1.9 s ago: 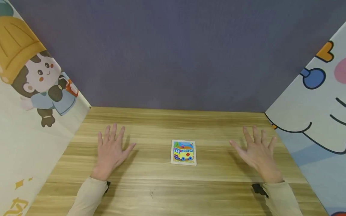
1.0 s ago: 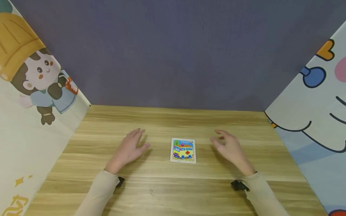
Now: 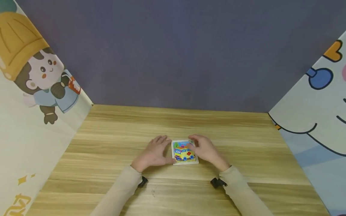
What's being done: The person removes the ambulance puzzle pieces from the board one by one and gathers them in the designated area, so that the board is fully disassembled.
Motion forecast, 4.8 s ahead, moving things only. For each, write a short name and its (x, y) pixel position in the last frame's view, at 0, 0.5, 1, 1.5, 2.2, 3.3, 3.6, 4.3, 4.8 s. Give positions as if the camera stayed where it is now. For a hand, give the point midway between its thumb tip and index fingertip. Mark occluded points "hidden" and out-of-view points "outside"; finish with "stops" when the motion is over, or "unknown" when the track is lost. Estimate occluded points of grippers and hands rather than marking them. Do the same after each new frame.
right hand: (188, 142) (178, 146) (176, 147) (175, 147) stops

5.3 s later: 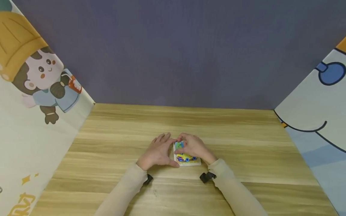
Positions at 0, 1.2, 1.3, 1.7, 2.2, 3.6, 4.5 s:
puzzle piece with green tree: (179, 145) (178, 145) (178, 144) (179, 146) (179, 145) (219, 143) (221, 139)
right hand: (177, 149) (180, 143) (180, 144) (179, 143) (182, 142) (224, 139) (225, 135)

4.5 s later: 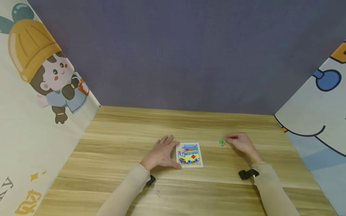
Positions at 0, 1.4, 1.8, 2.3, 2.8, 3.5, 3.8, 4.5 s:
right hand: (227, 138) (225, 137) (217, 138) (204, 142) (191, 145) (183, 149) stops

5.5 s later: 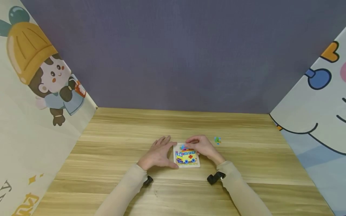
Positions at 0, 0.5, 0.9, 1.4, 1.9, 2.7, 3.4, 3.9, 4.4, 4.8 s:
blue puzzle piece with red siren: (184, 147) (184, 148) (184, 147) (184, 146) (184, 145) (194, 143) (212, 138) (222, 136) (228, 139) (227, 140)
right hand: (186, 145) (187, 146) (187, 146) (187, 146) (188, 143) (199, 140) (218, 137) (227, 136) (234, 137) (233, 139)

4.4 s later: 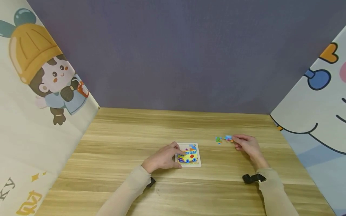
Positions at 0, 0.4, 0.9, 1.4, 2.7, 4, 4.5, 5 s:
right hand: (235, 137) (234, 139) (233, 140) (233, 139) (200, 145) (193, 146) stops

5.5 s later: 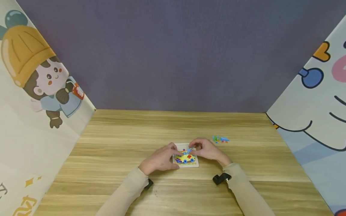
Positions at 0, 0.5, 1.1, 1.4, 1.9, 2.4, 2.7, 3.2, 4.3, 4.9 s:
blue and orange puzzle piece: (191, 150) (191, 151) (193, 148) (199, 145) (213, 142) (230, 138) (233, 139) (233, 140) (232, 140) hidden
left hand: (183, 163) (183, 163) (183, 163) (181, 158) (177, 152) stops
right hand: (191, 151) (192, 154) (194, 151) (201, 148) (215, 144) (232, 139) (235, 139) (235, 140) (235, 140) (221, 141)

